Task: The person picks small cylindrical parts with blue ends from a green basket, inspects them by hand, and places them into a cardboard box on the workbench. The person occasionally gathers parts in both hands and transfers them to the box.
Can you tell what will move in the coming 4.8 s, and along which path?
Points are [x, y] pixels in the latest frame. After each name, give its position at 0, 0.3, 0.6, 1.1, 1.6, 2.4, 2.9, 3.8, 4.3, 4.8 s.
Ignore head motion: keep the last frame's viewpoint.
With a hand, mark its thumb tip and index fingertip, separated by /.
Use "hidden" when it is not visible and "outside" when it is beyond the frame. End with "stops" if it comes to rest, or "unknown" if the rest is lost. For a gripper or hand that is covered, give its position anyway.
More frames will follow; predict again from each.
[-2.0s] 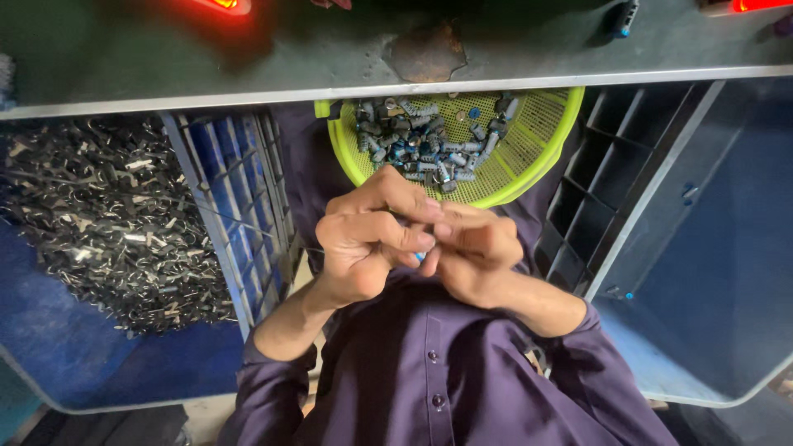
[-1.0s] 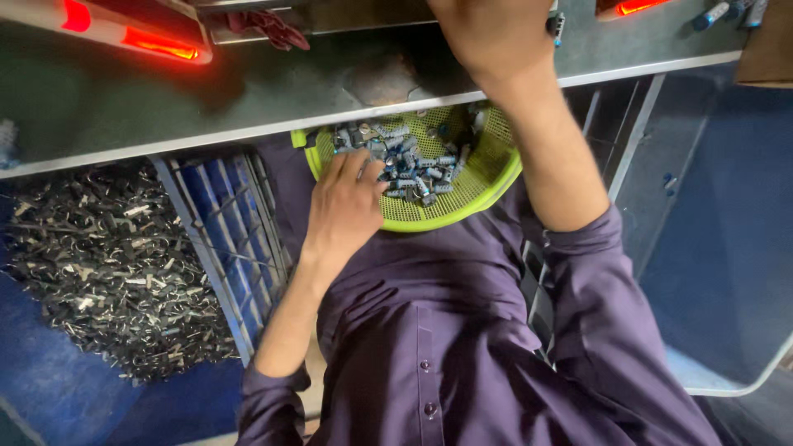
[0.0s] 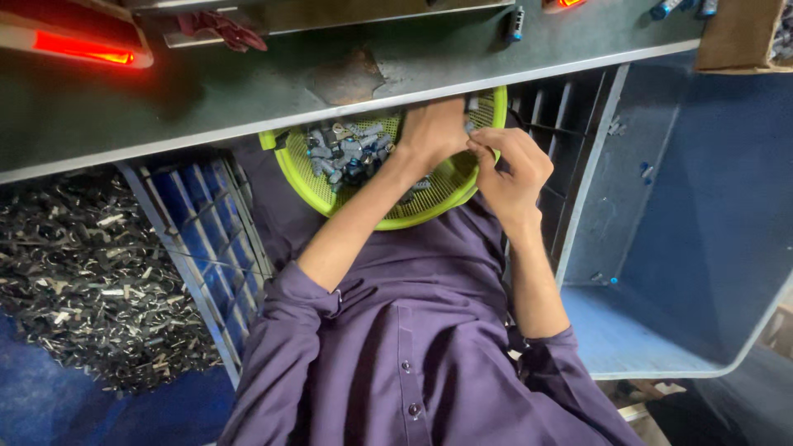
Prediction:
small grey cylinder with blue end: [471, 128] [449, 139] [421, 174] [433, 160] [401, 176] [417, 104] hidden hidden hidden hidden
small grey cylinder with blue end: hidden hidden hidden [367, 213] [368, 201] [365, 199] [359, 195] [411, 172] hidden hidden
left hand: [472, 124]/[458, 102] [439, 147]/[445, 126] [405, 179]/[399, 165] [373, 202]/[375, 197] [382, 203]/[368, 197] [350, 206]/[344, 205] [345, 204]/[339, 202] [226, 358]/[237, 345] [362, 178]/[356, 160] [341, 166]/[338, 151]
right hand: [478, 136]/[478, 133] [459, 150]/[461, 128] [423, 170]/[437, 159] [424, 172]/[442, 150] [401, 177]/[418, 161] [419, 93]/[449, 92] [439, 17]/[430, 33] [403, 173]/[416, 158] outside [458, 41]/[442, 37]

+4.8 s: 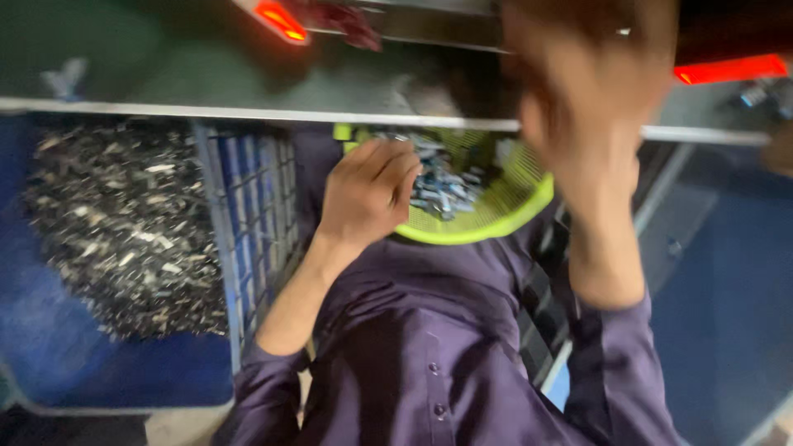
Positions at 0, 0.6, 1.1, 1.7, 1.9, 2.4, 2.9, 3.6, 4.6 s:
small grey cylinder with blue end: hidden hidden hidden hidden hidden [456, 203] [485, 182] [465, 186] outside
left hand: [400, 172]/[402, 157] [122, 88]/[114, 59] outside [199, 87]/[210, 93] [348, 176]/[347, 179] [438, 206]/[436, 194] [413, 191]/[417, 184] [439, 197]/[429, 174] [401, 194]/[393, 181]
right hand: [548, 87]/[537, 80] [449, 202]/[446, 199] [463, 188]/[470, 185] [445, 189]/[447, 167] [461, 190]/[457, 173] [462, 202]/[480, 194] [475, 194]/[494, 173] [458, 187]/[493, 183] outside

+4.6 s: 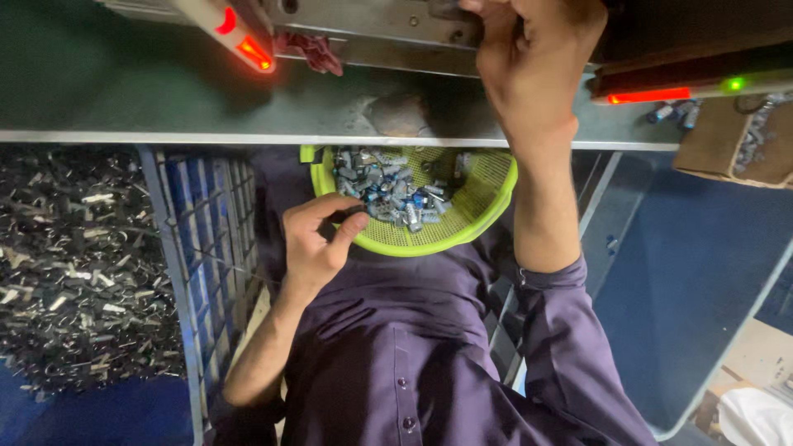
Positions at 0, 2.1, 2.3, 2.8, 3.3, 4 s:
small grey cylinder with blue end: hidden hidden hidden hidden [435, 195] [414, 210]
left hand: [367, 214]/[359, 203] [400, 195]/[400, 180] [387, 194]/[391, 164] [363, 190]/[375, 169] [351, 199]/[359, 182] [416, 211]/[424, 198]
right hand: outside [472, 92]/[469, 90] [425, 185]/[422, 175] [404, 191]/[403, 178] [442, 187]/[433, 186] [419, 209]/[418, 206]

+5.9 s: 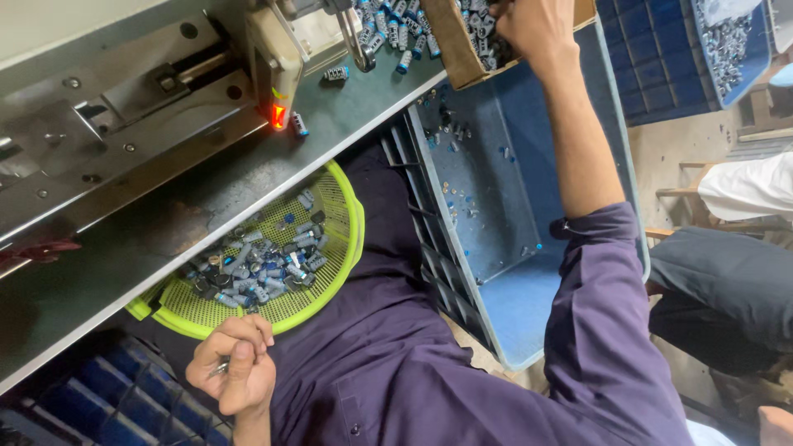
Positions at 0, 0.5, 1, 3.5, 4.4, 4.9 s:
small grey cylinder with blue end: hidden hidden hidden hidden [270, 279] [195, 155]
thin metal blade: [221, 368] [223, 364] [200, 376] hidden hidden [232, 323]
left hand: [246, 342]/[246, 358] [249, 340]/[249, 354] [221, 354]/[227, 355] [214, 280]/[213, 273] [247, 314]/[245, 302] [231, 326]/[233, 316]

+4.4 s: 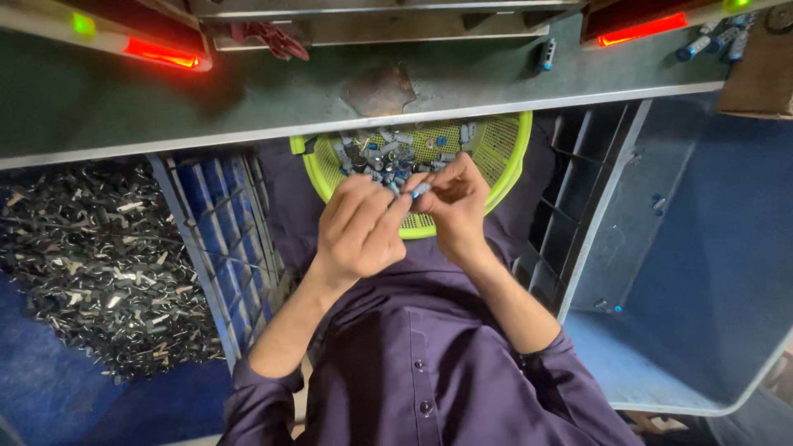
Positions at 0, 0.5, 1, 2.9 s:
small grey cylinder with blue end: [420, 191] [462, 35] hidden hidden
left hand: [391, 209]/[402, 199] [367, 210]/[370, 203] [345, 217]/[349, 218] [364, 167]/[365, 150]
right hand: [423, 194]/[439, 179] [454, 56]/[487, 48] [476, 67]/[467, 65] [468, 66]/[455, 60]

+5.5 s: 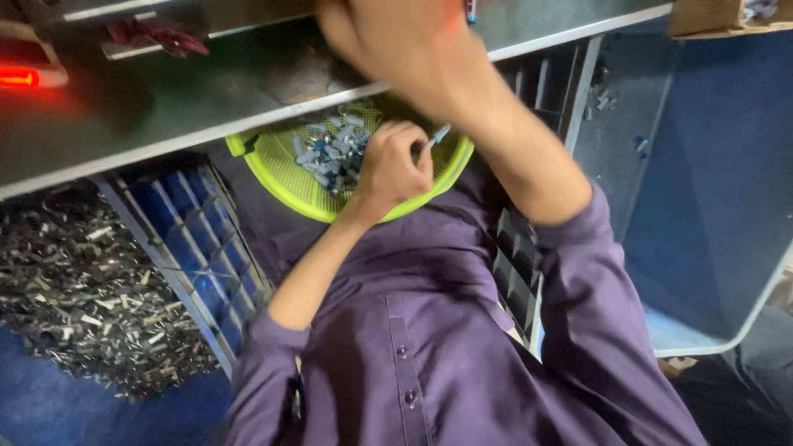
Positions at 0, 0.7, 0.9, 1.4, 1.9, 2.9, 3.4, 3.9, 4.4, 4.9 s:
small grey cylinder with blue end: [440, 134] [396, 171] [404, 158] hidden hidden hidden hidden hidden hidden hidden
thin metal blade: hidden hidden [372, 218] hidden hidden hidden hidden hidden hidden [391, 215]
left hand: [428, 147]/[422, 145] [365, 182]/[367, 170] [350, 215]/[351, 205] [302, 212]/[341, 215] [298, 215]/[329, 222] [264, 301]/[254, 289] [369, 187]/[371, 179] [397, 183]/[401, 178] [403, 180]/[401, 169] [376, 208]/[380, 194]
right hand: [348, 31]/[342, 14] [397, 175]/[412, 159] [401, 162]/[411, 143] unknown

